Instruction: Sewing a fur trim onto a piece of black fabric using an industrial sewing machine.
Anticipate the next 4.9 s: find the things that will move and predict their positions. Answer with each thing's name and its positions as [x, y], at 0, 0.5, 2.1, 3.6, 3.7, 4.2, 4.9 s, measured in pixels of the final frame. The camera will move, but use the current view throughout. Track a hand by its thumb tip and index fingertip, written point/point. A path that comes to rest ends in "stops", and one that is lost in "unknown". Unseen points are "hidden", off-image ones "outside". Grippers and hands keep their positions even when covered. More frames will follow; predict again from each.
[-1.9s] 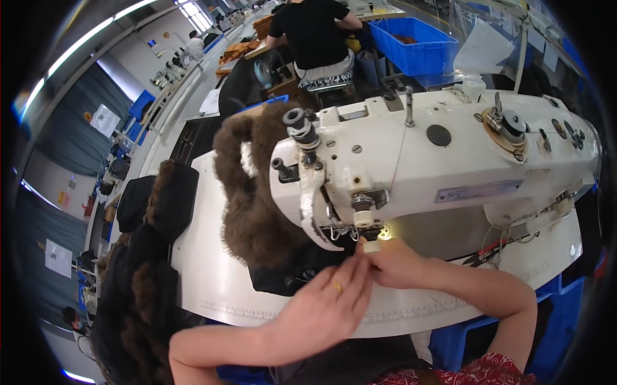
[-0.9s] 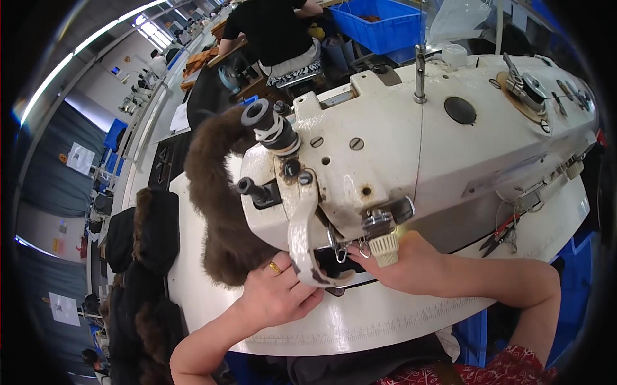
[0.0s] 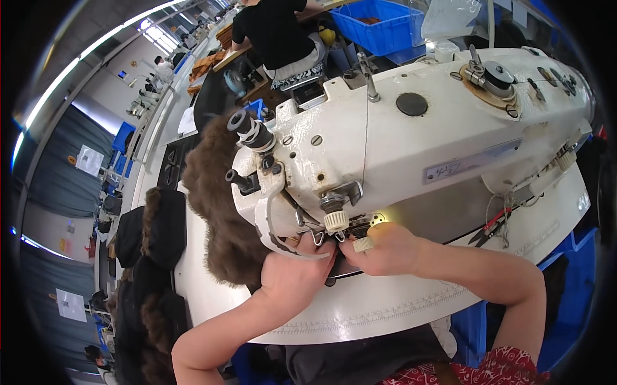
black fabric piece with brown fur trim: [234, 229] [224, 240] [233, 225] [241, 207] [242, 208] [259, 209] [237, 202]
left hand: [325, 256]/[325, 250] [331, 252]/[325, 250] [316, 266]/[318, 264] [295, 272]/[305, 268] [296, 271]/[306, 266] [307, 268]/[321, 259] [302, 261]/[315, 256]
right hand: [356, 252]/[361, 249] [359, 290]/[349, 278] [347, 263]/[336, 251] [375, 260]/[367, 250] [374, 261]/[364, 249] [340, 254]/[347, 245] [381, 265]/[380, 259]

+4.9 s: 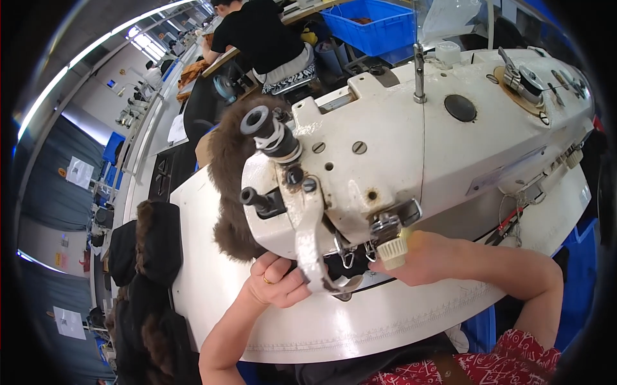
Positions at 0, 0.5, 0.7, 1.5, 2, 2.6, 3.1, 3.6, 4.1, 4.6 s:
black fabric piece with brown fur trim: [236, 214] [245, 235] [230, 243] [214, 247] [218, 252] [217, 249] [217, 248] [223, 245] [223, 254] [224, 237]
left hand: [308, 273]/[324, 268] [335, 288]/[348, 261] [347, 276]/[336, 262] [327, 268]/[322, 260] [328, 262]/[327, 256] [327, 266]/[324, 263] [327, 267]/[317, 268] [340, 274]/[336, 264] [334, 266]/[327, 263] [335, 276]/[341, 258]
right hand: [392, 272]/[390, 266] [376, 293]/[370, 283] [392, 303]/[386, 295] [369, 264]/[366, 254] [362, 262]/[371, 253] [363, 257]/[365, 248] [363, 267]/[347, 255] [364, 263]/[361, 254] [373, 290]/[361, 270] [360, 294]/[346, 277]

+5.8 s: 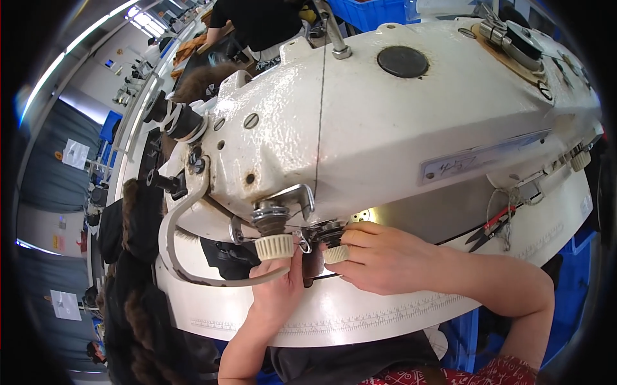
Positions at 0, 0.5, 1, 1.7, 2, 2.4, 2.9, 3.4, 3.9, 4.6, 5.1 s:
black fabric piece with brown fur trim: [202, 236] [198, 233] [200, 235] [234, 213] [234, 213] [231, 219] [221, 219] [206, 218] [195, 235] [195, 259] [190, 252]
left hand: [299, 250]/[299, 243] [306, 250]/[298, 251] [307, 255]/[306, 246] [333, 277]/[335, 252] [331, 276]/[334, 253] [331, 278]/[325, 261] [335, 266]/[337, 247] [311, 272]/[312, 256] [301, 260]/[284, 262] [301, 265]/[285, 251] [287, 264]/[285, 252]
right hand: [353, 274]/[342, 264] [354, 272]/[341, 264] [345, 281]/[334, 262] [379, 243]/[386, 245] [379, 250]/[384, 250] [382, 250]/[384, 252] [371, 244]/[375, 243] [344, 245]/[349, 242] [340, 237]/[345, 233] [333, 238]/[331, 233] [336, 242]/[338, 238]

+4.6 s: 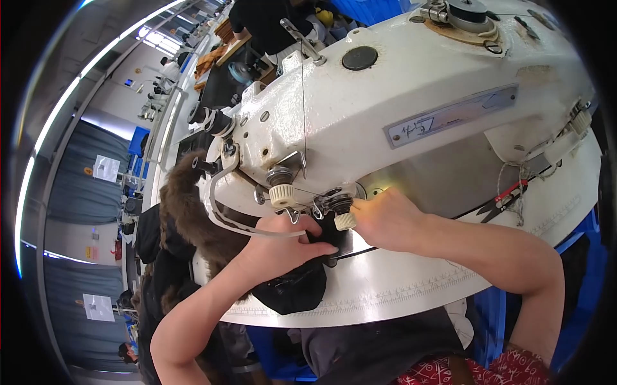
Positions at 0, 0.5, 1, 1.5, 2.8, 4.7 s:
black fabric piece with brown fur trim: [229, 248] [225, 242] [222, 244] [218, 242] [220, 251] [226, 242]
left hand: [327, 250]/[313, 238] [314, 249]/[313, 239] [310, 244]/[306, 242] [315, 240]/[308, 235] [316, 247]/[306, 236] [323, 233]/[316, 230]
right hand: [357, 224]/[354, 219] [360, 227]/[361, 223] [356, 272]/[343, 263] [354, 267]/[334, 255] [352, 273]/[333, 257] [349, 274]/[336, 251]

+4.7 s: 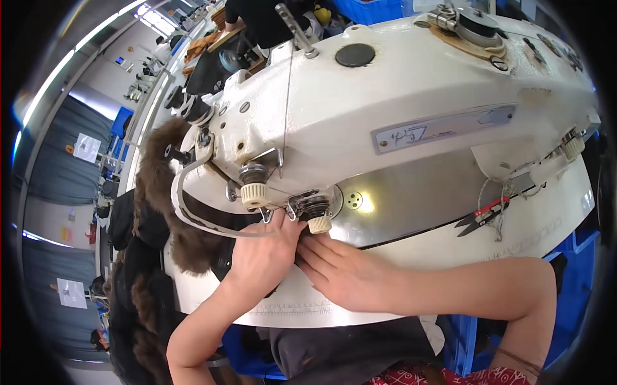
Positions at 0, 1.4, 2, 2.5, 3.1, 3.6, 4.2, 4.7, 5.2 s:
black fabric piece with brown fur trim: [198, 236] [253, 216] [255, 218] [252, 214] [224, 214] [219, 260] [198, 253] [200, 259] [196, 261]
left hand: [297, 234]/[290, 230] [337, 263]/[334, 239] [338, 261]/[335, 234] [337, 251]/[334, 231] [286, 277]/[289, 245] [304, 285]/[295, 270] [296, 261]/[291, 247] [308, 257]/[280, 248] [290, 246]/[280, 249]
right hand: [321, 277]/[309, 253] [372, 240]/[373, 236] [381, 243]/[382, 243] [389, 243]/[374, 225] [349, 228]/[360, 226] [343, 227]/[344, 223] [336, 234]/[341, 233] [326, 233]/[325, 223] [335, 280]/[311, 253]

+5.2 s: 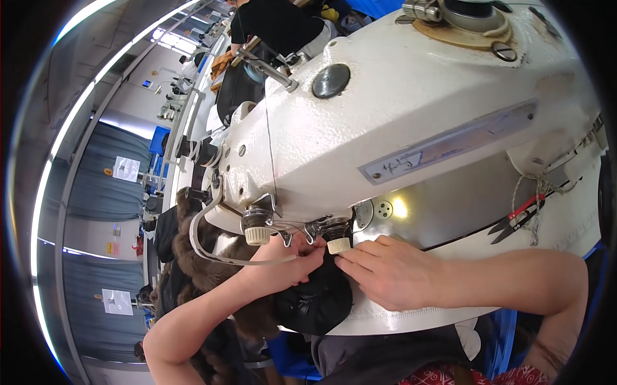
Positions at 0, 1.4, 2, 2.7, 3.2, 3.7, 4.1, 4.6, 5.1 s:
black fabric piece with brown fur trim: [236, 271] [242, 267] [235, 268] [231, 268] [230, 242] [233, 243] [242, 241] [246, 227] [247, 221]
left hand: [325, 253]/[317, 256] [331, 257]/[323, 262] [326, 258]/[310, 242] [313, 254]/[318, 244] [317, 231]/[324, 229] [338, 250]/[330, 236] [337, 266]/[339, 246] [340, 263]/[341, 246] [330, 244]/[332, 237]
right hand: [369, 285]/[345, 260] [373, 289]/[369, 276] [375, 292]/[365, 277] [369, 293]/[362, 281] [319, 290]/[325, 262] [377, 305]/[366, 290] [384, 244]/[377, 237] [368, 234]/[355, 226] [377, 232]/[381, 228]

